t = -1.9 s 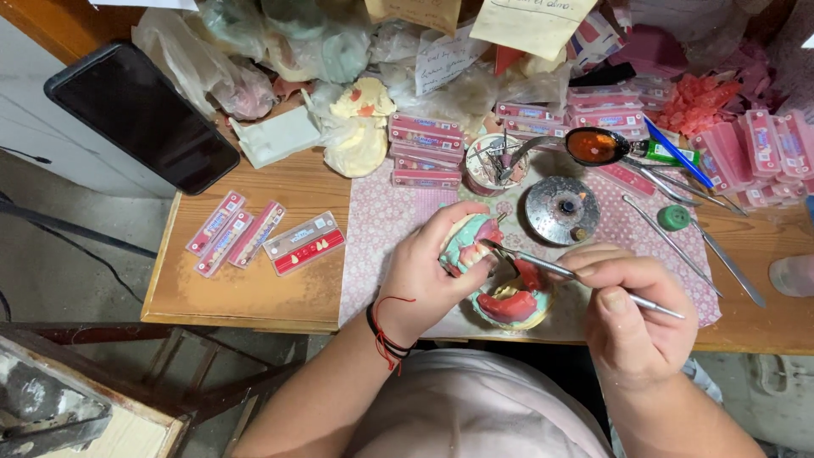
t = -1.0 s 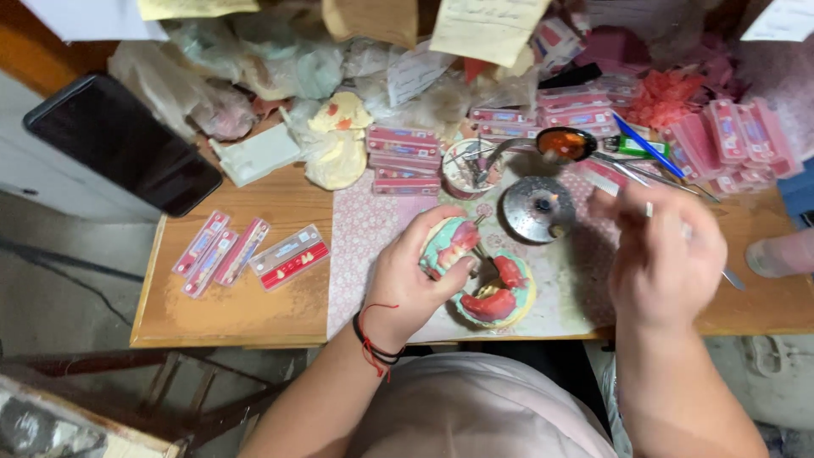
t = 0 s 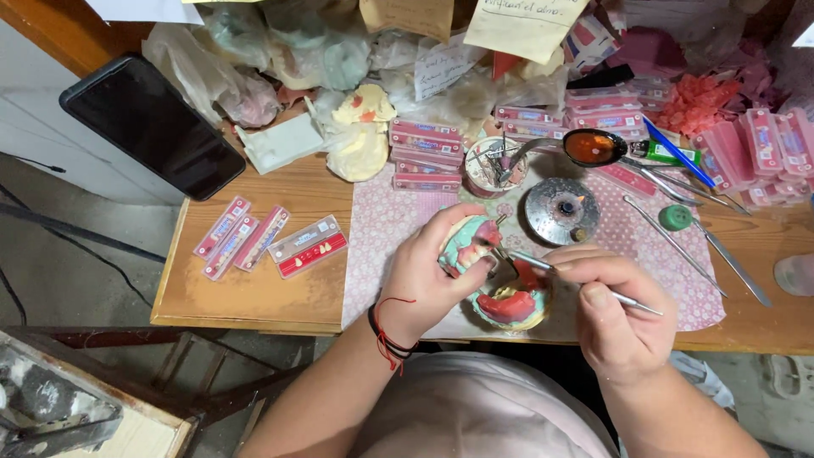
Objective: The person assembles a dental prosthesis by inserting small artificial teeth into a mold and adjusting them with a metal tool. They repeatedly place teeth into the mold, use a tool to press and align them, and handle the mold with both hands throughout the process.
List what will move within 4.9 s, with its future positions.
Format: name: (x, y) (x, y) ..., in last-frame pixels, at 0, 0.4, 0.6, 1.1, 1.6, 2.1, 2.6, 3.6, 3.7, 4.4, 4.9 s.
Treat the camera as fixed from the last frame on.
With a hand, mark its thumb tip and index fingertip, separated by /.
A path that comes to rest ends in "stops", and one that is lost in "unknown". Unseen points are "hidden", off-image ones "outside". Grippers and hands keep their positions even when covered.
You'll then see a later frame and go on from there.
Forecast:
metal wax carving tool: (575, 279) (574, 283) (577, 290) (570, 287) (631, 283) (683, 204) (618, 305) (578, 322) (578, 322) (576, 324) (558, 327)
left hand: (482, 265)/(480, 213) (484, 265)/(480, 214) (484, 265)/(481, 213) (481, 265)/(480, 213) (477, 264)/(479, 213) (471, 266)/(500, 221) (494, 256)/(510, 212) (487, 253)/(502, 216) stops
right hand: (592, 289)/(568, 273) (591, 298)/(565, 279) (593, 309)/(565, 287) (587, 308)/(561, 285) (632, 288)/(608, 275) (689, 205)/(670, 195) (574, 288)/(607, 296) (533, 287)/(560, 308) (534, 287)/(561, 308) (524, 284)/(551, 310) (519, 279)/(534, 302)

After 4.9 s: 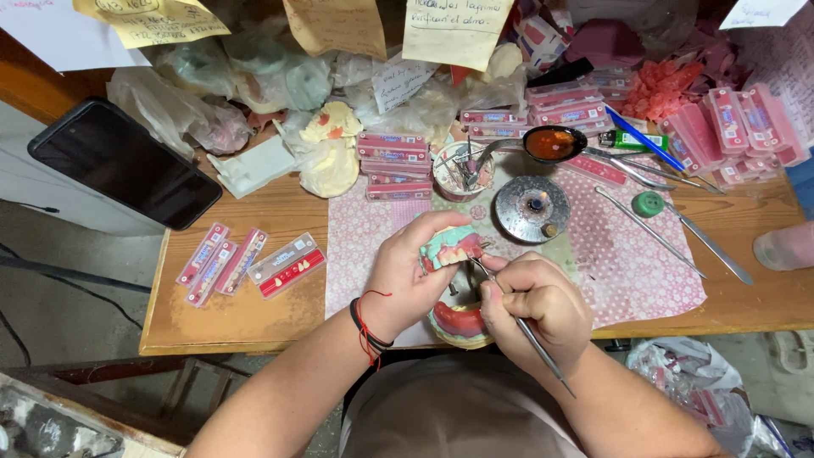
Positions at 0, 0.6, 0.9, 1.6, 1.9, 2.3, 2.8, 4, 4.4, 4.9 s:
metal wax carving tool: (521, 324) (532, 311) (532, 314) (518, 326) (517, 327) (514, 329) (522, 320) (523, 272) (529, 251) (628, 168)
right hand: (481, 280)/(498, 302) (490, 272)/(509, 292) (489, 277)/(513, 299) (478, 277)/(496, 307) (478, 278)/(499, 307) (480, 280)/(496, 308) (481, 275)/(498, 304) (475, 251)/(505, 279) (474, 242)/(509, 256) (577, 134)/(609, 141)

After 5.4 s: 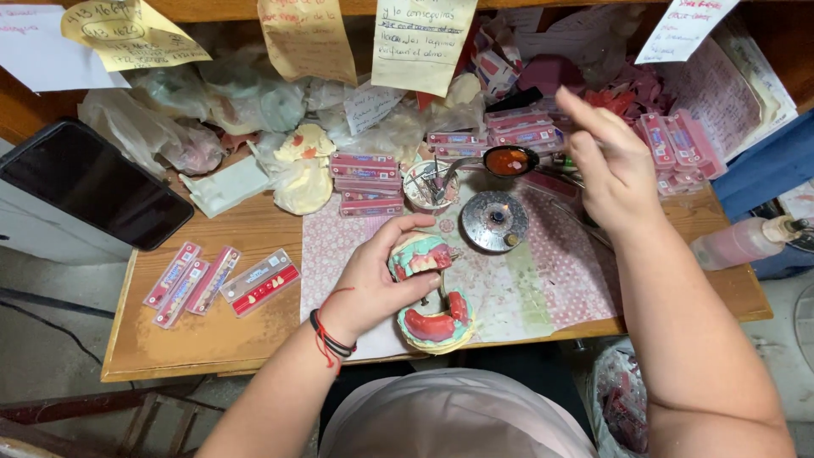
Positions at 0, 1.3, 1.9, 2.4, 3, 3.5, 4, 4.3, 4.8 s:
dental casts on hinged articulator: (429, 290) (448, 287) (448, 288) (448, 286) (441, 287) (447, 287) (442, 287) (430, 285) (427, 283)
metal wax carving tool: (579, 187) (569, 224) (577, 187) (547, 240) (486, 308) (553, 264) (595, 205) (589, 245) (596, 260)
left hand: (440, 284)/(434, 224) (450, 283)/(427, 230) (444, 281)/(424, 230) (444, 281)/(426, 235) (441, 281)/(425, 237) (444, 282)/(428, 236) (424, 271)/(423, 231) (413, 271)/(425, 228) (427, 283)/(415, 227)
right hand: (573, 132)/(558, 107) (580, 216)/(563, 215) (594, 178)/(576, 176) (566, 232)/(544, 232) (488, 324)/(472, 308) (567, 267)/(548, 263) (598, 203)/(584, 196) (584, 248)/(580, 227) (575, 246)/(577, 250)

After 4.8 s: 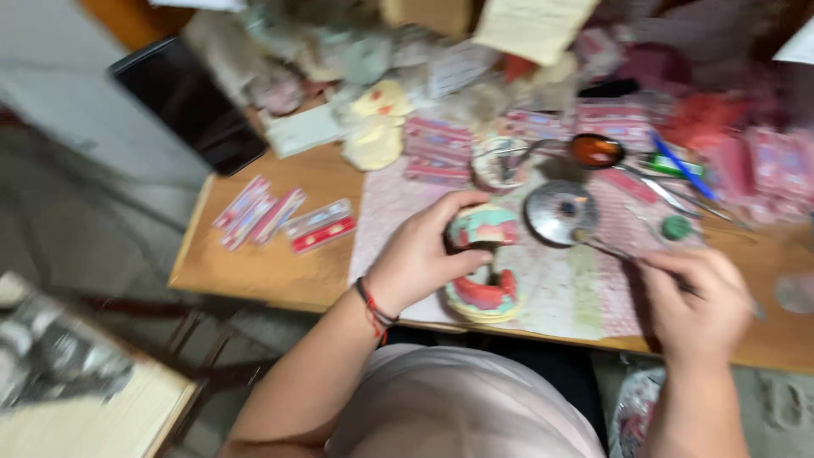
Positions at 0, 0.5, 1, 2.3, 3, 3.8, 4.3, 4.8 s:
dental casts on hinged articulator: (483, 258) (483, 256) (483, 256) (483, 256) (486, 259) (488, 278) stops
metal wax carving tool: (668, 274) (628, 257) stops
small artificial tooth: hidden hidden hidden (519, 302) (514, 293) stops
left hand: (486, 258)/(485, 199) (312, 235)/(323, 219) (322, 239)/(328, 242) (524, 310)/(524, 307) (512, 267)/(505, 181) (510, 265)/(507, 225) (505, 263)/(510, 231) (514, 273)/(512, 233)
right hand: (646, 254)/(648, 259) (630, 257)/(642, 286) (614, 268)/(620, 278) (549, 336)/(538, 306) (543, 249)/(555, 239) (506, 285)/(517, 289) (511, 293)/(518, 297) (506, 295)/(530, 290)

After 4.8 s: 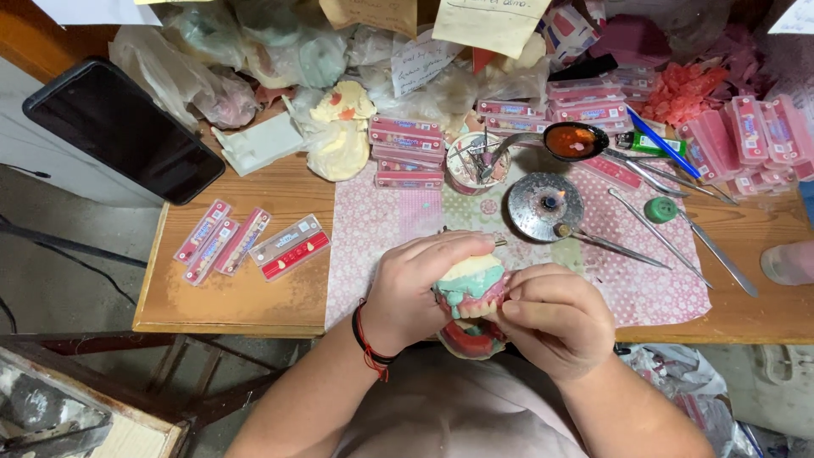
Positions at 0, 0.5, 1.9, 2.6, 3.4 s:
right hand: (488, 314)/(512, 309) (495, 327)/(495, 319) (487, 307)/(497, 305) (495, 320)/(499, 307) (497, 318)/(503, 307)

